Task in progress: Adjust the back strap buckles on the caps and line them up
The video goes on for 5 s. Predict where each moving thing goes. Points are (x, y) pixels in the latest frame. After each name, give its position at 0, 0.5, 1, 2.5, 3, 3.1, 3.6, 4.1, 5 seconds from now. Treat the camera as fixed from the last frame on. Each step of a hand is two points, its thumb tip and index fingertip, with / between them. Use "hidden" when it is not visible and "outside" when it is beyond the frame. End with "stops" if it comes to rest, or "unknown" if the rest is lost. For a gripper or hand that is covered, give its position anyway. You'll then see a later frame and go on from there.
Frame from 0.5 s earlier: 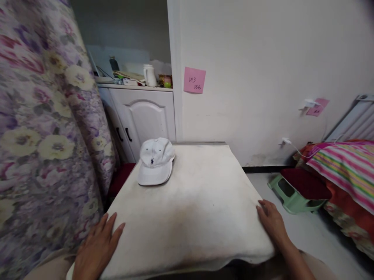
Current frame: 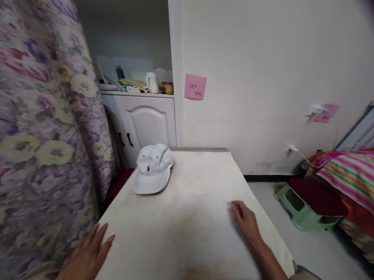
left hand: (111, 247)/(113, 237) (142, 228)/(140, 216) (173, 223)/(169, 208) stops
right hand: (236, 208)/(233, 205) (230, 213)/(227, 213) (231, 213)/(227, 212) (231, 213)/(228, 212) (231, 213)/(228, 212) (231, 213)/(228, 212) (224, 211)/(221, 214) (219, 176)/(208, 200) (221, 175)/(210, 199)

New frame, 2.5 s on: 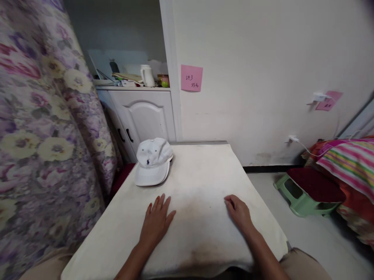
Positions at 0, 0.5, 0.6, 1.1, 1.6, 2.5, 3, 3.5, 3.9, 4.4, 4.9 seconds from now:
white cap with small dark pony logo: (153, 160) (153, 160) (153, 160) (153, 160) (153, 160) (153, 160) (153, 160) (153, 160) (153, 160) (153, 158) (151, 145)
right hand: (228, 201)/(225, 201) (228, 201)/(225, 201) (228, 201)/(225, 201) (221, 200)/(219, 202) (214, 166)/(204, 189) (216, 165)/(206, 188) (209, 203)/(205, 202) (211, 210)/(208, 210) stops

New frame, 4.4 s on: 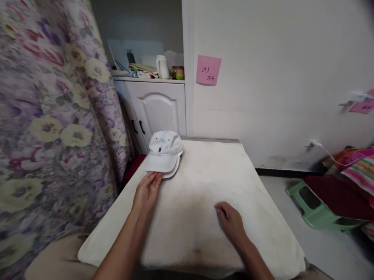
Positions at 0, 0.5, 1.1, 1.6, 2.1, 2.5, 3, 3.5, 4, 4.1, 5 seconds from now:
white cap with small dark pony logo: (164, 150) (162, 137) (223, 190) (224, 200) (222, 198) (222, 194) (223, 208) (246, 210) (224, 210) (225, 213) (224, 224)
left hand: (155, 176)/(154, 171) (160, 152)/(156, 143) (200, 223)/(216, 216) (206, 244)/(224, 232) (205, 239)/(220, 223) (209, 224)/(221, 218) (189, 219)/(190, 206) (208, 219)/(210, 215) (204, 200)/(207, 199) (203, 210)/(208, 212) (202, 232)/(206, 229)
right hand: (220, 210)/(216, 209) (219, 209)/(216, 209) (237, 195)/(228, 193) (236, 202)/(232, 200) (235, 202)/(229, 198) (254, 196)/(240, 197) (260, 195)/(238, 193) (277, 189)/(254, 182) (244, 206)/(245, 206) (243, 211)/(243, 210) (239, 199)/(236, 202)

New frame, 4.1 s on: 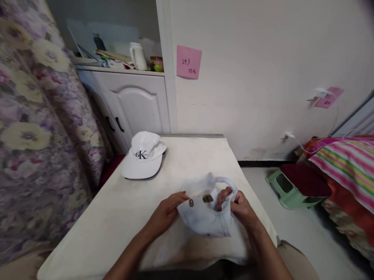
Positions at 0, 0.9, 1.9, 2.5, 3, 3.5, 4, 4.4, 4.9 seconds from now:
white cap with small dark pony logo: (207, 208) (206, 220) (201, 210) (201, 222) (201, 228) (201, 228) (201, 233) stops
left hand: (184, 208)/(190, 210) (183, 230)/(188, 227) (193, 222)/(194, 221) (185, 211)/(183, 219) (193, 208)/(191, 215) (194, 203)/(195, 208) (201, 211)/(200, 217) (199, 206)/(193, 208) (198, 208)/(195, 211)
right hand: (223, 204)/(223, 203) (220, 194)/(218, 196) (217, 244)/(211, 223) (214, 203)/(213, 203) (212, 192)/(207, 193) (222, 185)/(214, 183) (204, 207)/(205, 201) (197, 216)/(199, 204) (194, 216)/(199, 206)

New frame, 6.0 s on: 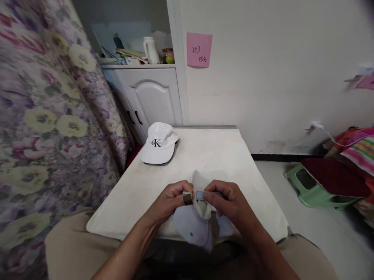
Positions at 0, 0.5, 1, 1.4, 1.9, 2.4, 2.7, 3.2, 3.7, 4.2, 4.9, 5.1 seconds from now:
left hand: (192, 197)/(189, 201) (192, 196)/(190, 200) (193, 195)/(191, 199) (193, 196)/(191, 200) (196, 197)/(193, 201) (198, 198)/(194, 203) (198, 197)/(193, 201) (198, 199)/(192, 202) (198, 192)/(192, 199) (196, 192)/(191, 199) (186, 196)/(188, 199) (186, 202)/(189, 205)
right hand: (202, 193)/(205, 203) (200, 193)/(204, 202) (200, 194)/(204, 202) (200, 195)/(202, 202) (202, 198)/(204, 205) (202, 200)/(203, 205) (201, 197)/(202, 203) (200, 196)/(201, 201) (201, 192)/(204, 198) (199, 188)/(203, 194) (200, 192)/(204, 195) (197, 203)/(202, 206)

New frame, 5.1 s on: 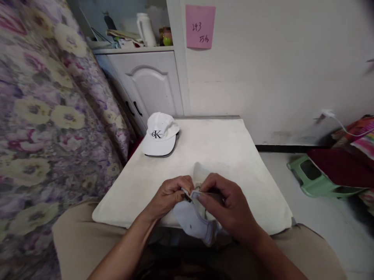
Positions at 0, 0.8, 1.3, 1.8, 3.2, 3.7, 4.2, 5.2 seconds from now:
left hand: (186, 195)/(190, 198) (190, 199)/(192, 200) (190, 199)/(192, 201) (190, 199)/(192, 200) (196, 195)/(196, 198) (196, 194)/(196, 199) (195, 190)/(191, 196) (198, 192)/(190, 200)

